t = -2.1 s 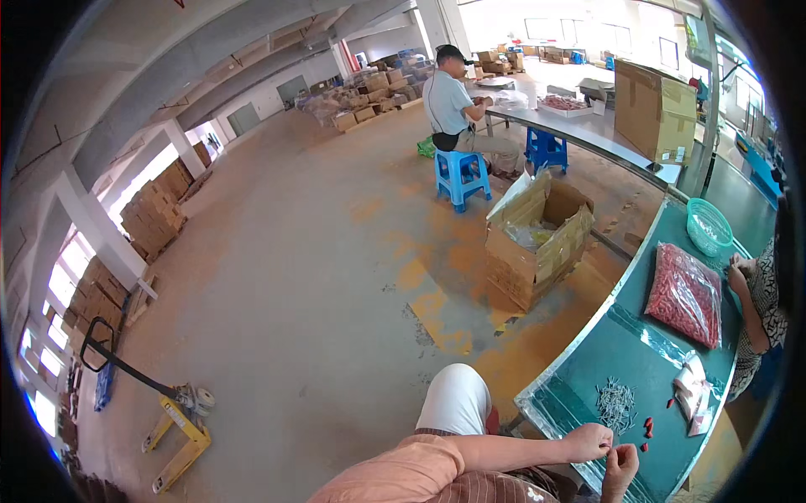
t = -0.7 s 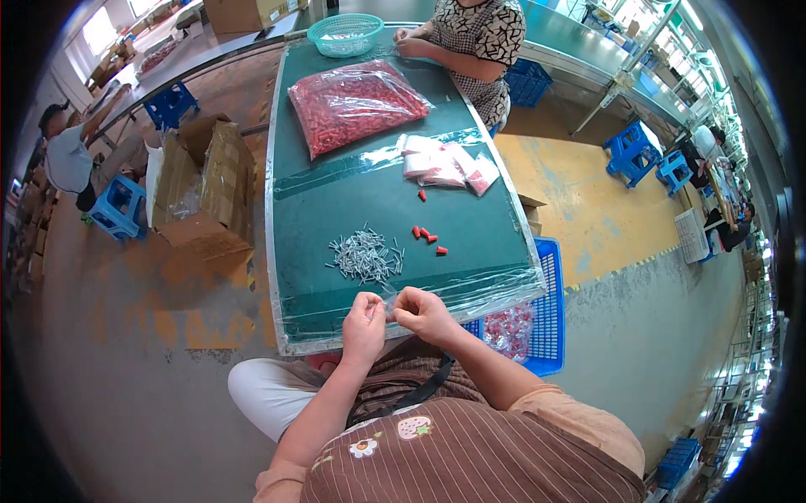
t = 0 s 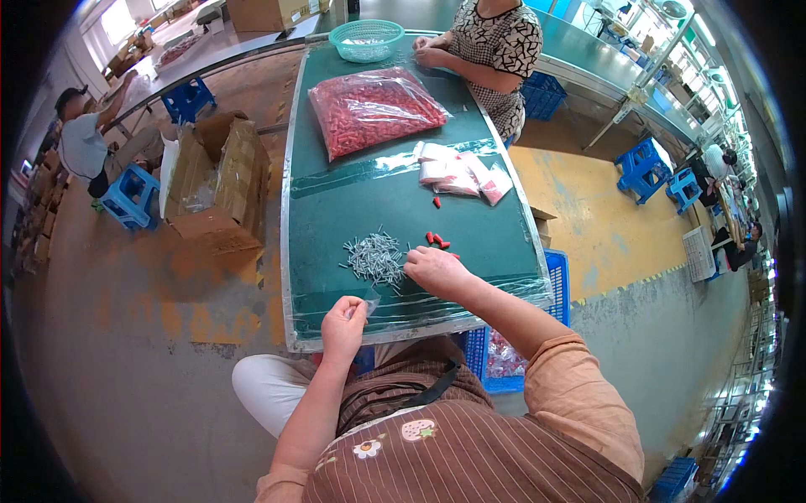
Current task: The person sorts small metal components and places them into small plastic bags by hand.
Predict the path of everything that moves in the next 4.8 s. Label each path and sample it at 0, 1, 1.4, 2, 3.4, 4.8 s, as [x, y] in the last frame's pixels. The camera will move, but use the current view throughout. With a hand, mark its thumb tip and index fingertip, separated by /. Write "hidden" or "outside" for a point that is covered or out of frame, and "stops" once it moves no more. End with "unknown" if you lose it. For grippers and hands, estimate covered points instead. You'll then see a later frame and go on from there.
small clear zip bag: [371, 304] [383, 300] [393, 293] [398, 289] [383, 286] [403, 294]
pair of red plastic caps: [433, 238] [433, 238] [433, 238] [433, 238] [383, 286] hidden
left hand: [365, 306]/[365, 309] [374, 300]/[370, 304] [389, 293]/[382, 296] [383, 294]/[381, 297] [378, 285]/[375, 289] [394, 296]/[392, 295]
right hand: [420, 276]/[416, 274] [416, 269]/[411, 268] [406, 300]/[403, 297] [425, 262]/[420, 257] [386, 285]/[391, 277] [413, 292]/[411, 286]

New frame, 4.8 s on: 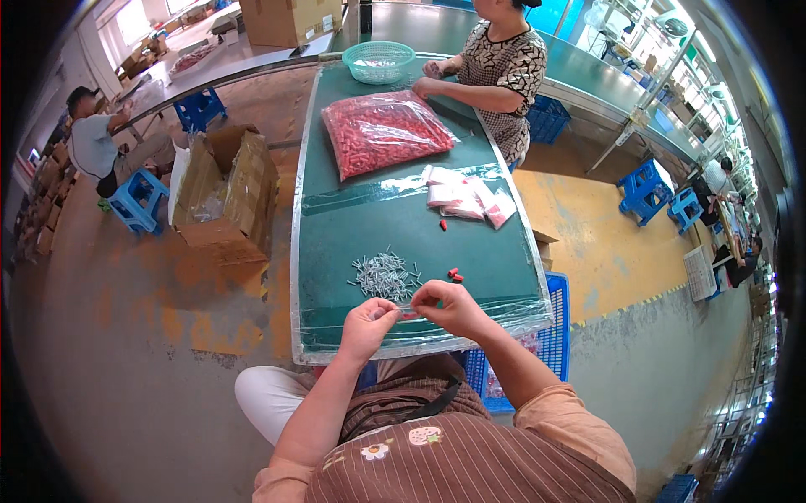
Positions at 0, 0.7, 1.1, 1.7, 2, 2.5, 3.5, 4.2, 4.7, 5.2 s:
small clear zip bag: [408, 312] [410, 308] [409, 307] [431, 312] [466, 314] hidden hidden hidden hidden hidden
small clear zip bag: hidden hidden hidden hidden hidden [403, 350] [413, 327] [417, 323] [413, 316] [407, 316]
left hand: [399, 314]/[398, 313] [400, 309]/[399, 308] [406, 309]/[406, 309] [422, 325]/[425, 328] [419, 326]/[421, 324] [417, 326]/[420, 324] [414, 328]/[413, 324] [413, 329]/[411, 328] [412, 323]/[408, 323] [405, 324]/[402, 327]
right hand: [419, 311]/[417, 305] [420, 303]/[418, 293] [417, 307]/[416, 298] [440, 300]/[440, 294] [479, 309]/[480, 303] [535, 309]/[534, 303] [427, 331]/[425, 322] [423, 326]/[422, 310] [420, 321]/[422, 318] [416, 318]/[422, 317]

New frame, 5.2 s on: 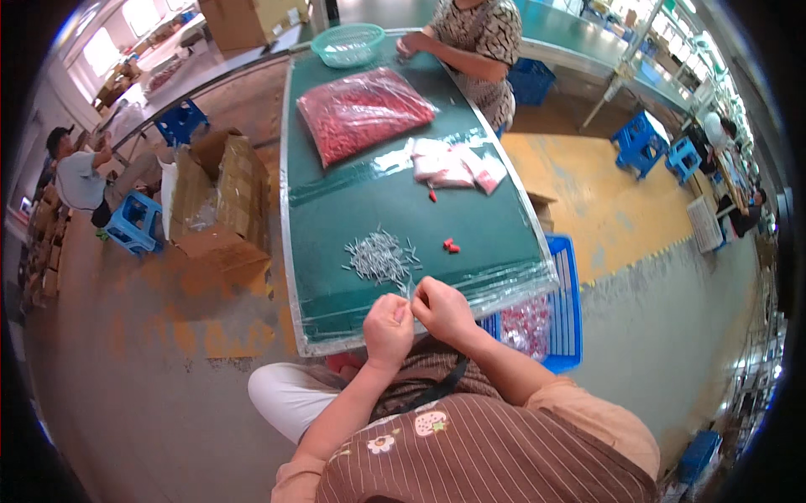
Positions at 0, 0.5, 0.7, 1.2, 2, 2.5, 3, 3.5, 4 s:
small clear zip bag: [409, 297] [403, 314] [406, 302] [392, 303] [389, 303] [397, 296] stops
left hand: [408, 306]/[405, 309] [397, 312]/[397, 315] [395, 309]/[394, 311] [377, 309]/[376, 310] [376, 307]/[375, 309] [396, 298]/[392, 300] [384, 297]/[384, 300] stops
right hand: [418, 298]/[425, 297] [410, 324]/[415, 320] [422, 288]/[425, 283] [427, 267]/[427, 263] [426, 265]/[429, 262] [400, 302]/[400, 293] [453, 253]/[450, 246] [455, 249]/[454, 244] [450, 253]/[446, 249]

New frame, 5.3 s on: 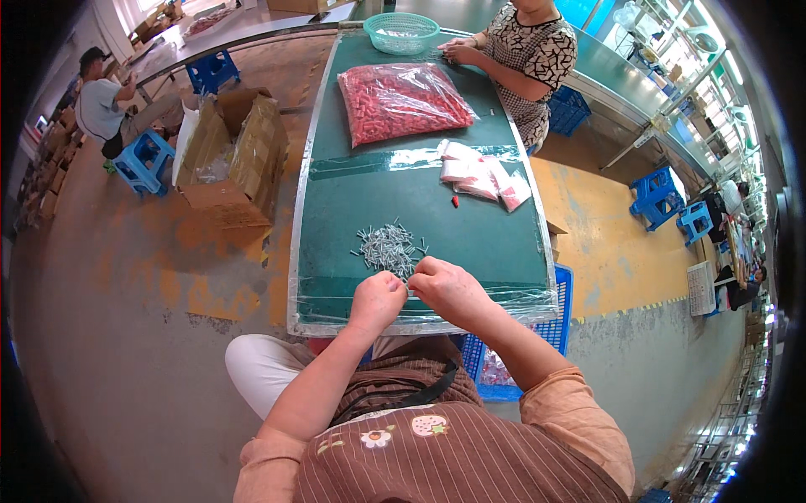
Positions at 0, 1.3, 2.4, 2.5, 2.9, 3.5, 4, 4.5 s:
small clear zip bag: [408, 287] [420, 295] [424, 292] [424, 291] [423, 294] [522, 345] hidden hidden
small clear zip bag: hidden hidden hidden hidden hidden hidden [412, 291] [436, 291]
left hand: [402, 287]/[397, 290] [413, 292]/[412, 291] [414, 294]/[412, 293] [415, 293]/[414, 292] [416, 295]/[415, 294] [409, 306]/[412, 302] [416, 299]/[421, 302] [411, 299]/[403, 311]
right hand: [423, 294]/[421, 291] [433, 286]/[432, 280] [435, 290]/[433, 279] [435, 290]/[434, 279] [430, 295]/[431, 285] [525, 349]/[527, 342] [459, 309]/[459, 299] [441, 292]/[441, 294]

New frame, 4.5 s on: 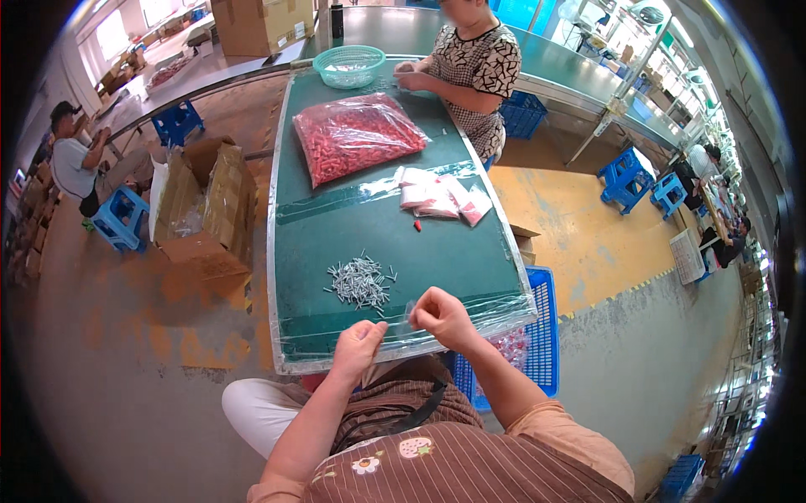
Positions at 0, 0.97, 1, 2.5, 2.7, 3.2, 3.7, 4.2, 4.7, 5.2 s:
small clear zip bag: [412, 314] [398, 316] [395, 318] [371, 314] [360, 317] [357, 319] [362, 315] [367, 312] [312, 266] [314, 270]
left hand: [389, 326]/[383, 338] [394, 322]/[393, 323] [395, 323]/[394, 324] [360, 326]/[358, 325] [352, 327]/[349, 327] [347, 326]/[343, 329] [352, 318]/[348, 323] [360, 313]/[357, 316] [302, 272]/[304, 274] [306, 281]/[304, 282]
right hand: [417, 314]/[417, 316] [407, 317]/[411, 308] [404, 320]/[408, 313] [400, 275]/[406, 274] [407, 278]/[409, 275] [395, 272]/[397, 272] [380, 288]/[381, 283] [378, 312]/[373, 305] [414, 227]/[423, 221] [411, 186]/[413, 186]

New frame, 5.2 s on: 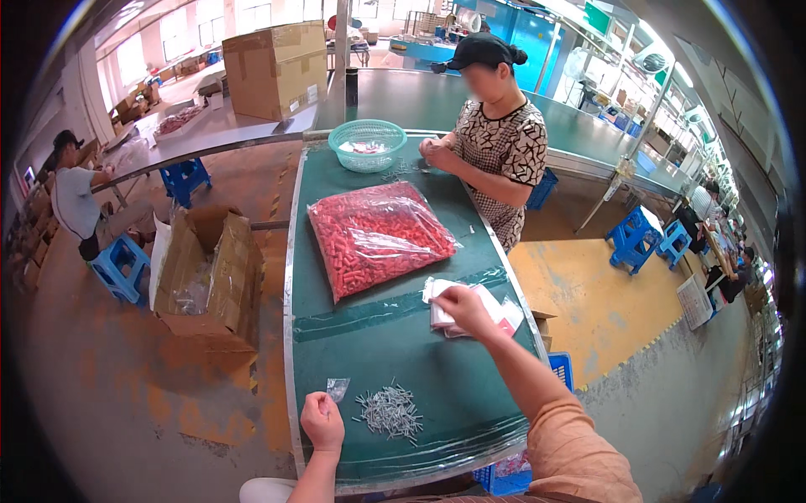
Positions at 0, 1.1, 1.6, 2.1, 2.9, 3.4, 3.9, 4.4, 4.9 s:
small clear zip bag: [336, 389] [343, 399] [344, 402] [339, 391] [336, 415] [339, 435] [380, 437] [404, 429] [423, 444]
handful of red plastic caps: hidden hidden [396, 207] [432, 301] [446, 389] stops
left hand: [328, 399]/[326, 401] [337, 414]/[333, 413] [338, 415]/[335, 414] [334, 405]/[331, 404] [325, 421]/[325, 424] [328, 441]/[327, 444] [371, 440]/[371, 443] [394, 434]/[391, 437] [410, 438]/[408, 442]
right hand: [440, 300]/[442, 298] [377, 240]/[382, 227] [394, 212]/[395, 211] [433, 305]/[436, 307] [418, 350]/[418, 336] [430, 345]/[432, 341] [456, 398]/[456, 394] [432, 425]/[431, 419] [438, 447]/[431, 441]

